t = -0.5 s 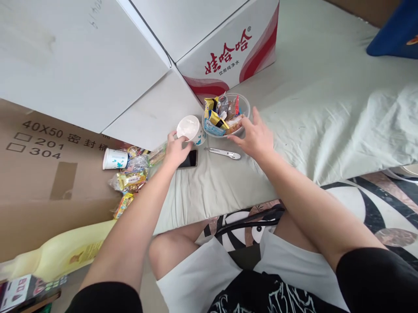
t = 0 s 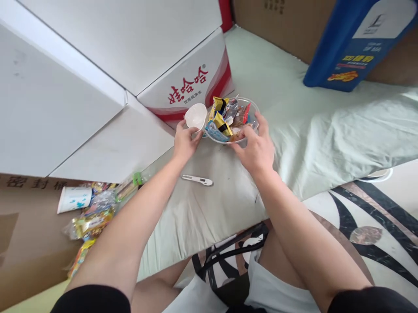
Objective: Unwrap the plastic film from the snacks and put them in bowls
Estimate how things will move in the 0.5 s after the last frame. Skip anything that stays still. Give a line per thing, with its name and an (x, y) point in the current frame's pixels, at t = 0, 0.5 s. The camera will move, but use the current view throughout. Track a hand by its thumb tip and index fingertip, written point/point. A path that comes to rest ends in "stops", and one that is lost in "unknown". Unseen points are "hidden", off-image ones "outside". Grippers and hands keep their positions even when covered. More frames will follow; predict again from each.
white paper cup with blue pattern: (197, 119) (249, 71)
clear plastic bowl of snacks: (232, 121) (267, 109)
left hand: (202, 132)/(201, 131) (246, 81)/(243, 81)
right hand: (234, 144)/(238, 139) (264, 130)/(265, 131)

